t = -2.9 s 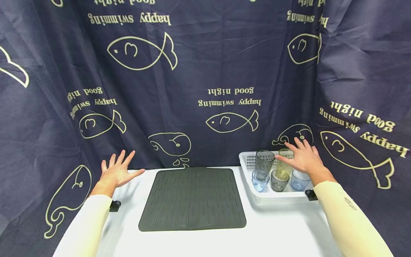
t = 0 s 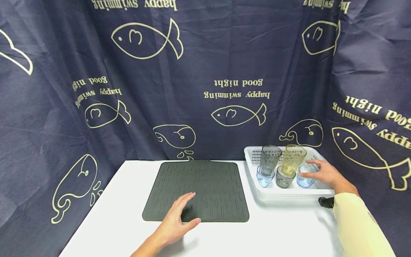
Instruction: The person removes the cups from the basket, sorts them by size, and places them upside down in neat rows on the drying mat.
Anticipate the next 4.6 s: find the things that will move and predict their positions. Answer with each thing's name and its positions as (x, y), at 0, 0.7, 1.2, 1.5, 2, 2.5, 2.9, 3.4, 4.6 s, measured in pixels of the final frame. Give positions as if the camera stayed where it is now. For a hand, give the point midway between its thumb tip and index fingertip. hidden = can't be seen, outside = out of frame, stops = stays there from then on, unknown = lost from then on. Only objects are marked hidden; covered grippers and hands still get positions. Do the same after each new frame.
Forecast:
short blue glass: (306, 176) (306, 176) (306, 177) (305, 176) (305, 174) (303, 173) (289, 175) (267, 184) (223, 203)
left hand: (199, 208) (201, 213) (200, 214) (200, 211) (201, 207) (199, 206) (200, 204) (205, 202) (219, 203)
right hand: (306, 170) (309, 174) (311, 176) (310, 174) (308, 173) (305, 170) (290, 173) (267, 184) (223, 207)

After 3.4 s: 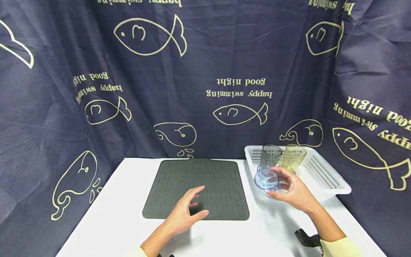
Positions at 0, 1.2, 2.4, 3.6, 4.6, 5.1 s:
short blue glass: (270, 183) (226, 201) (218, 204) (211, 206) (205, 196) (203, 188)
left hand: (207, 200) (221, 202) (211, 205) (204, 205) (170, 196) (155, 194)
right hand: (269, 183) (225, 206) (225, 203) (218, 206) (210, 194) (208, 188)

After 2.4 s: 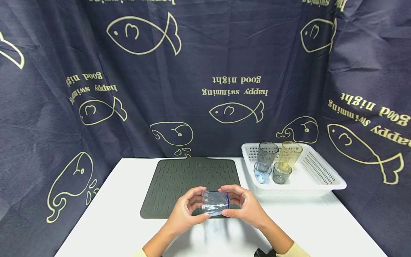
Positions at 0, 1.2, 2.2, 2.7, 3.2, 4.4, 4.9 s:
short blue glass: (215, 203) (209, 204) (202, 194) (201, 187) (200, 179) (195, 169) (188, 167)
left hand: (208, 203) (201, 204) (167, 196) (153, 193) (149, 195) (150, 202) (150, 203)
right hand: (222, 201) (215, 204) (207, 193) (205, 186) (204, 179) (198, 168) (190, 167)

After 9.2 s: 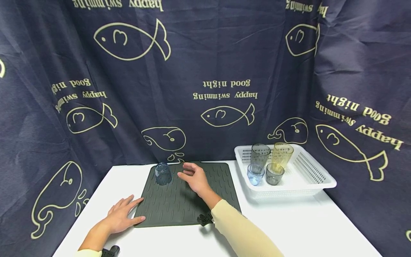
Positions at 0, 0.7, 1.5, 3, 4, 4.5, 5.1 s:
left hand: (143, 209) (143, 209) (143, 209) (143, 210) (152, 204) (170, 208) (182, 212)
right hand: (180, 169) (206, 173) (248, 170) (276, 163) (278, 168) (278, 170) (277, 172)

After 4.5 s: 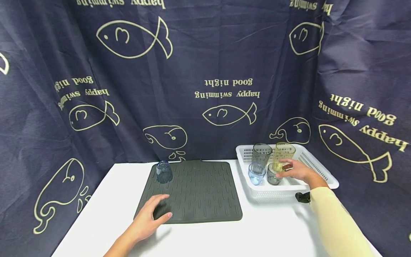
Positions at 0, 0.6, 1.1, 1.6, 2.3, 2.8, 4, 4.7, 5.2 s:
short smoky gray glass: (275, 174) (275, 174) (275, 173) (276, 169) (270, 167) (252, 175) (219, 196) (214, 198) (213, 196)
left hand: (170, 206) (182, 211) (188, 208) (194, 202) (198, 198) (203, 195) (212, 196) (212, 197) (208, 196)
right hand: (279, 170) (278, 172) (278, 172) (278, 167) (272, 164) (253, 173) (222, 198) (216, 200) (217, 196)

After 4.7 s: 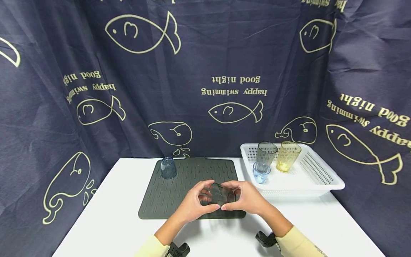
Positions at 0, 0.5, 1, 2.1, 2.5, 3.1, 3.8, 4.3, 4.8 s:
short smoky gray glass: (222, 195) (220, 193) (217, 196) (209, 197) (206, 187) (206, 173) (205, 165) (204, 165) (199, 166)
left hand: (217, 194) (213, 193) (209, 197) (187, 197) (167, 195) (151, 203) stops
right hand: (221, 198) (222, 193) (223, 194) (213, 195) (210, 187) (210, 173) (209, 163) (205, 160) (199, 161)

